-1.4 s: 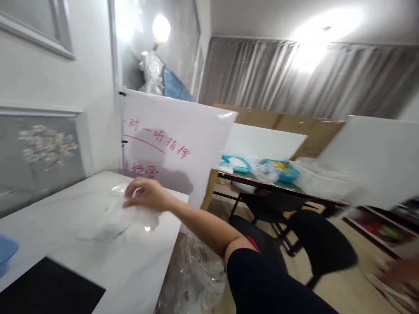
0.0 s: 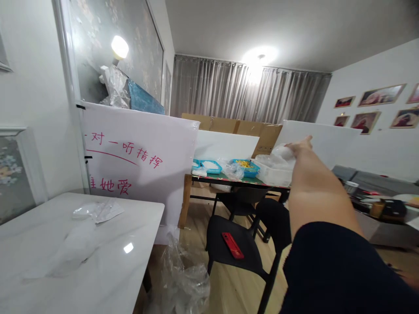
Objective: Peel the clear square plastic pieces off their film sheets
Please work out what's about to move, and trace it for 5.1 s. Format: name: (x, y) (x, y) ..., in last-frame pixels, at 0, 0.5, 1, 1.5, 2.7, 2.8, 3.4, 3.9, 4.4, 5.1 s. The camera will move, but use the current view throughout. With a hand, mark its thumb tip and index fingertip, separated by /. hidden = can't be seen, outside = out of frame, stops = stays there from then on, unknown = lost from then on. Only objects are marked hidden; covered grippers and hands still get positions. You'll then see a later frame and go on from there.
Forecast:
bunch of clear plastic pieces: (283, 154) (236, 186) (132, 259) outside outside outside outside outside outside outside
clear square plastic piece: hidden hidden (106, 255) outside outside outside outside hidden hidden hidden

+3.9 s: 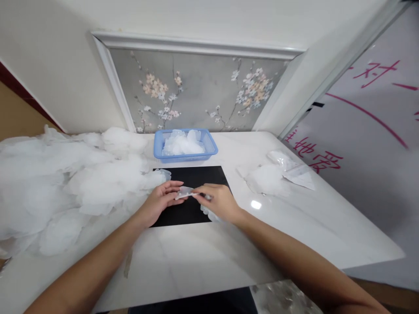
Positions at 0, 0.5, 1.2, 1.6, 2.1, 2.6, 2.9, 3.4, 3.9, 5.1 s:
bunch of clear plastic pieces: (210, 213) (222, 203) (226, 201) (226, 203) (221, 202) (215, 216) (211, 219) (208, 219) (213, 214) (213, 212)
clear square plastic piece: (185, 192) (195, 192) (197, 191) (198, 192) hidden hidden hidden hidden hidden hidden
clear square plastic piece: hidden (159, 183) (173, 194) (173, 195) (177, 195) (179, 195) (182, 198) (182, 198) (186, 195) (184, 192)
left hand: (179, 192)/(182, 184) (157, 179)/(159, 183) (170, 182)/(172, 182) (169, 181)/(174, 181) (167, 178)/(179, 181) (179, 187)/(180, 181) (190, 200)/(185, 185) (189, 202)/(186, 178) (177, 184)/(183, 181) (183, 198)/(183, 187)
right hand: (196, 194)/(192, 194) (200, 188)/(199, 192) (203, 187)/(201, 189) (203, 188)/(203, 191) (200, 185)/(209, 189) (193, 197)/(192, 188) (188, 194)/(193, 198) (189, 195)/(194, 198) (195, 189)/(199, 193) (194, 188)/(195, 190)

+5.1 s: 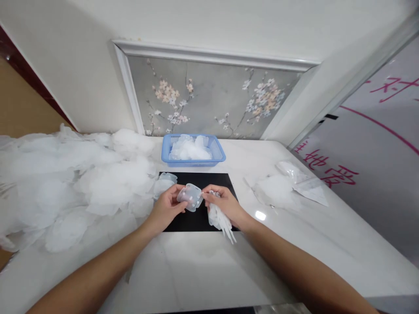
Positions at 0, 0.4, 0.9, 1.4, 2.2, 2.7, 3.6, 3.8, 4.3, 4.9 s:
bunch of clear plastic pieces: (221, 220) (225, 218) (227, 217) (228, 217) (229, 218) (197, 152) hidden hidden hidden hidden
clear square plastic piece: (191, 197) (195, 190) (196, 200) (198, 200) (197, 202) hidden hidden hidden hidden hidden
clear square plastic piece: hidden hidden (166, 188) (170, 189) (171, 194) (173, 197) (198, 204) (204, 202) (208, 199) (198, 209)
clear square plastic piece: hidden hidden hidden hidden hidden hidden (167, 186) (166, 189) (183, 196) (187, 219)
left hand: (189, 203)/(190, 191) (176, 198)/(188, 186) (160, 190)/(168, 181) (171, 181)/(167, 180) (170, 182)/(175, 181) (173, 185)/(177, 185) (169, 188)/(171, 185) (168, 185)/(164, 188) (182, 188)/(181, 185) (195, 195)/(185, 210)
right hand: (202, 194)/(202, 196) (207, 192)/(208, 193) (208, 198)/(207, 199) (208, 199)/(207, 193) (207, 199)/(208, 200) (181, 142)/(180, 140) (204, 195)/(204, 194) (208, 195)/(205, 195) (211, 188)/(207, 189) (205, 195)/(201, 195)

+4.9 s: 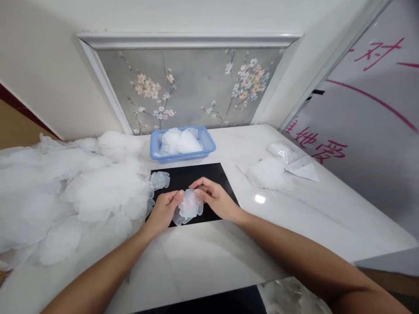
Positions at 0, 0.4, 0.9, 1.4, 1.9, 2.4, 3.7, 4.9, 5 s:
clear square plastic piece: (190, 204) (195, 199) (240, 166) hidden hidden hidden hidden hidden hidden
clear square plastic piece: (181, 215) (178, 204) (182, 194) (179, 195) (189, 189) (199, 188) stops
clear square plastic piece: hidden hidden (158, 181) (162, 180) (164, 182) (173, 192) (175, 193) (197, 186) (198, 186)
clear square plastic piece: hidden hidden hidden hidden hidden (156, 180) (156, 180) (159, 183) (160, 188)
left hand: (185, 191)/(177, 207) (174, 182)/(183, 200) (162, 176)/(177, 177) (163, 187)/(169, 175) (166, 185)/(164, 189) (168, 182)/(171, 181) (163, 207)/(177, 180) (157, 185)/(162, 175) (160, 184)/(164, 178)
right hand: (195, 190)/(192, 190) (200, 184)/(197, 185) (237, 161)/(234, 163) (196, 195)/(189, 182) (194, 189)/(198, 190) (204, 172)/(199, 176) (202, 189)/(198, 174) (203, 176)/(201, 181) (202, 175)/(202, 181)

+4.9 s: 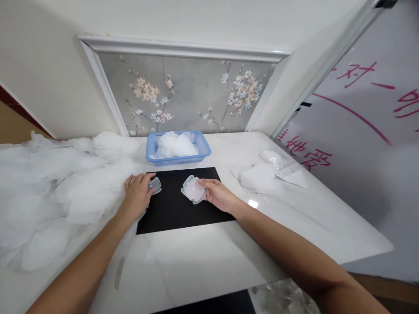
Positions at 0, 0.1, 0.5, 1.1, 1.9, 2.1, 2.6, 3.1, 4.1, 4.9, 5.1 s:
clear square plastic piece: (192, 189) (193, 190) (194, 190) (194, 191) (196, 208) (196, 213) (193, 214) (192, 207) (267, 156) hidden hidden
clear square plastic piece: (155, 186) (155, 191) (171, 193) stops
left hand: (152, 187)/(157, 177) (155, 187)/(160, 181) (169, 187)/(170, 189) (165, 184)/(170, 184) (180, 202)/(186, 204) (184, 209)/(183, 212) (179, 205)/(175, 213) (170, 213)/(175, 215) (160, 191)/(161, 188) (163, 192)/(164, 191) (163, 192)/(164, 192)
right hand: (198, 179)/(196, 185) (198, 179)/(197, 185) (200, 174)/(199, 185) (198, 180)/(193, 185) (195, 194)/(206, 207) (193, 201)/(207, 213) (195, 204)/(205, 210) (204, 203)/(201, 212) (268, 156)/(265, 161) (253, 173)/(251, 170) (260, 141)/(257, 136)

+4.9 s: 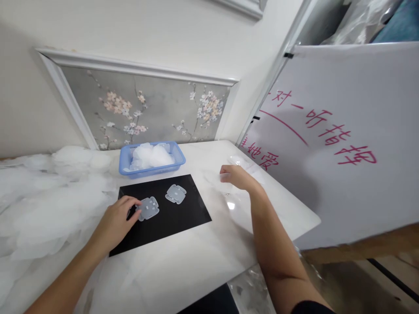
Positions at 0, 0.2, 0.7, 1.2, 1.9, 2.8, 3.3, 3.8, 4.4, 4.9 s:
clear square plastic piece: (175, 194) (175, 194) (175, 194) (175, 194) (175, 194) (170, 201) (170, 200) (168, 198) (167, 202) (167, 202)
clear square plastic piece: (148, 208) (148, 208) (144, 215) (144, 216) (167, 211) (145, 212) (143, 212) (136, 210) (144, 213) (143, 213)
left hand: (140, 208)/(142, 207) (140, 208)/(142, 208) (140, 214)/(146, 207) (125, 222)/(130, 209) (126, 217)/(126, 213) (131, 194)/(147, 196) (132, 194)/(147, 196) (140, 209)/(137, 209) (132, 220)/(143, 191) (131, 220)/(142, 190)
right hand: (224, 179)/(222, 178) (226, 151)/(224, 147) (193, 173)/(190, 174) (153, 212)/(155, 215) (174, 183)/(161, 196) (172, 196)/(165, 202) (172, 201)/(168, 198) (176, 202)/(166, 195) (179, 181)/(168, 189) (181, 179)/(169, 189)

